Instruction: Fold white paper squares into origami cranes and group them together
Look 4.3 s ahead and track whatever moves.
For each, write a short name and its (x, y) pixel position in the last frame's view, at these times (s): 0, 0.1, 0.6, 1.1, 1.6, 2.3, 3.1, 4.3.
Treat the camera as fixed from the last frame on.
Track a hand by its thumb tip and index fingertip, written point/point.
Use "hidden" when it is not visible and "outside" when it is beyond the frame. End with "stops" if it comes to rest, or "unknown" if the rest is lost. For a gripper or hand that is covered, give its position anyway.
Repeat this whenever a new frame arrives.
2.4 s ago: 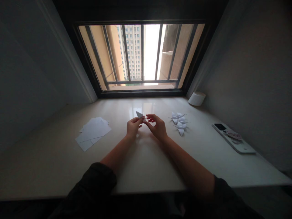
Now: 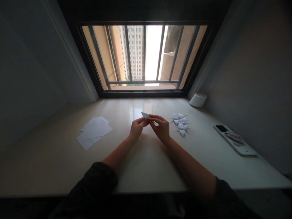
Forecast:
partly folded white paper crane: (145, 116) (145, 116) (147, 116) (146, 115) (147, 116) (151, 115) (146, 120) (149, 122)

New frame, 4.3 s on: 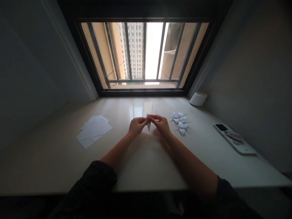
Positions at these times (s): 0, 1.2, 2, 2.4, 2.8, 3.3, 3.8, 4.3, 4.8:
partly folded white paper crane: (149, 121) (147, 119) (144, 118) (144, 119) (145, 119) (147, 119) stops
left hand: (150, 121)/(150, 122) (149, 117)/(149, 120) (144, 115)/(145, 115) (143, 113)/(145, 117) (144, 114)/(146, 117) (146, 115)/(148, 119) (146, 116)/(147, 120) (148, 117)/(148, 123) (146, 115)/(148, 120)
right hand: (149, 117)/(149, 116) (154, 114)/(152, 114) (145, 124)/(145, 119) (145, 123)/(145, 119) (146, 122)/(145, 119) (148, 122)/(147, 120) (148, 123)/(145, 121) (147, 125)/(145, 125) (147, 121)/(147, 120)

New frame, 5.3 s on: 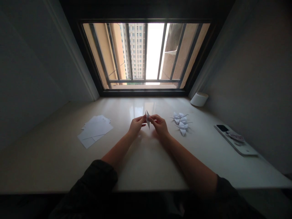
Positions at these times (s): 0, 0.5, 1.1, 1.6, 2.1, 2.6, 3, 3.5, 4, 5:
left hand: (147, 115)/(149, 118) (148, 116)/(150, 118) (148, 117)/(145, 111) (146, 116)/(145, 115) (148, 117)/(145, 116) (148, 117)/(147, 117) (147, 116)/(146, 117) (146, 115)/(145, 114) (145, 115)/(145, 117) (149, 118)/(149, 118)
right hand: (149, 119)/(148, 120) (150, 118)/(150, 117) (150, 118)/(151, 114) (149, 119)/(151, 114) (149, 119)/(151, 114) (149, 119)/(151, 115) (149, 120)/(150, 115) (148, 120)/(149, 116) (147, 121)/(149, 116) (153, 118)/(152, 114)

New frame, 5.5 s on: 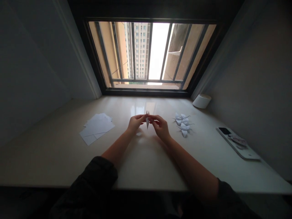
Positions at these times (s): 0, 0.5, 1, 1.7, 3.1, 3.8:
right hand: (152, 120)/(148, 116) (149, 123)/(148, 119) (148, 122)/(148, 121) (149, 121)/(149, 121) (150, 119)/(150, 117) (153, 117)/(153, 114)

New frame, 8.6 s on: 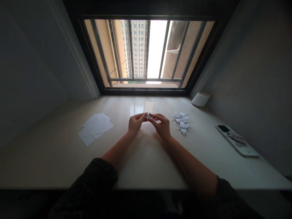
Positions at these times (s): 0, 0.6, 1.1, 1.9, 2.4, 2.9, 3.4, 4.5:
left hand: (147, 114)/(148, 114) (147, 113)/(149, 114) (148, 114)/(150, 114) (152, 119)/(150, 109) (150, 117)/(150, 115) (150, 117)/(150, 115) (149, 116)/(147, 111) (152, 120)/(151, 120)
right hand: (149, 119)/(149, 114) (150, 118)/(149, 116) (152, 117)/(151, 117) (152, 116)/(151, 116) (152, 117)/(152, 113) (151, 118)/(152, 116) (151, 118)/(152, 116) (154, 115)/(156, 110)

